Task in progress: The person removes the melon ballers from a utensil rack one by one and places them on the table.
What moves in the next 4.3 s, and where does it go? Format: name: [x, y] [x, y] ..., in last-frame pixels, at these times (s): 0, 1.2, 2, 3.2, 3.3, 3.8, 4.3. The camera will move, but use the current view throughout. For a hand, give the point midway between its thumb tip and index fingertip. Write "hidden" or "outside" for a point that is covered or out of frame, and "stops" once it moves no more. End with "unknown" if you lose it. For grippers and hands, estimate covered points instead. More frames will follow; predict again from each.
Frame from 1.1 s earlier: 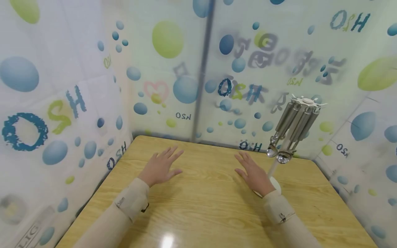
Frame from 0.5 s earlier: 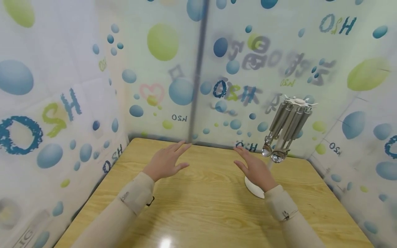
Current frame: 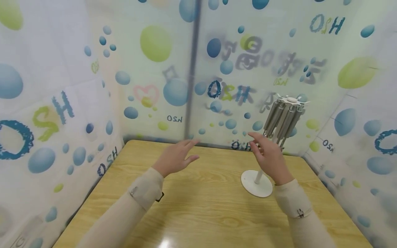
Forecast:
left hand: [196, 149] [230, 143] [238, 141] [267, 125] [269, 123] [273, 118] [275, 118]
right hand: [246, 139] [311, 97] [300, 100] stops

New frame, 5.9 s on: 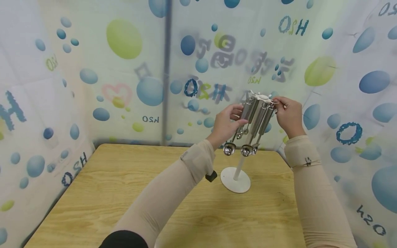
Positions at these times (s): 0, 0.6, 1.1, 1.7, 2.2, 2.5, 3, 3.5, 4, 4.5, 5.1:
large steel melon baller: [239, 124] [235, 127] [235, 130] [232, 134] [229, 140] [228, 142] [225, 145] [224, 148] [223, 152] [221, 157] [219, 161]
left hand: [243, 114] [237, 119] [237, 121] [234, 126] [231, 131] [229, 134] [227, 138] [226, 140] [224, 144] [222, 147] [219, 150]

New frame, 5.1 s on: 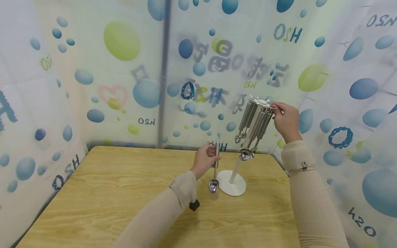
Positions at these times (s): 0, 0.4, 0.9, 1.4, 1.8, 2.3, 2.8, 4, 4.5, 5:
large steel melon baller: [216, 164] [215, 167] [214, 170] [213, 176] [213, 179] [212, 181] [213, 182] [211, 185] [214, 189] [214, 189]
left hand: [216, 153] [216, 155] [213, 158] [212, 164] [211, 167] [211, 171] [212, 174] [207, 174] [230, 145] [250, 126]

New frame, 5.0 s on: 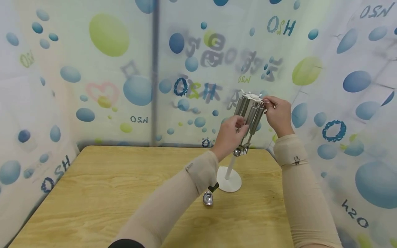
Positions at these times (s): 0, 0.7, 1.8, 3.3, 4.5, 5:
large steel melon baller: [247, 127] [248, 128] [246, 132] [229, 142] [218, 148] [215, 151]
left hand: [244, 123] [249, 119] [247, 122] [231, 133] [219, 139] [215, 141]

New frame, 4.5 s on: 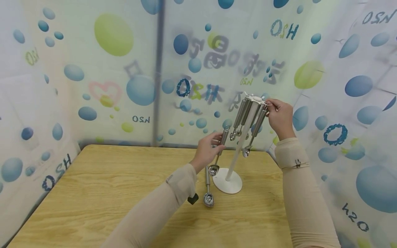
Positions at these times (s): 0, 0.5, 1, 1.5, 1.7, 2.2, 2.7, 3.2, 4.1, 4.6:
large steel melon baller: [220, 149] [216, 152] [211, 156] [206, 161] [204, 164] [199, 169] [196, 176] [196, 180] stops
left hand: [222, 140] [218, 142] [212, 145] [206, 149] [204, 151] [199, 156] [196, 161] [196, 165] [195, 169] [195, 174]

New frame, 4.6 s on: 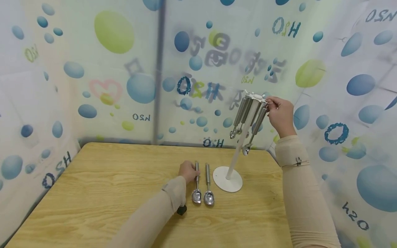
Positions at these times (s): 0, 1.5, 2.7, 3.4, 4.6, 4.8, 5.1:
large steel melon baller: [197, 182] [206, 210] stops
steel melon baller: [256, 127] [256, 127] [256, 127] [253, 127] [253, 129] [252, 129] [249, 131]
left hand: [195, 172] [217, 151] [240, 135] [250, 123] [255, 120] [255, 120] [252, 122]
right hand: [263, 100] [264, 101] [266, 104] [267, 110] stops

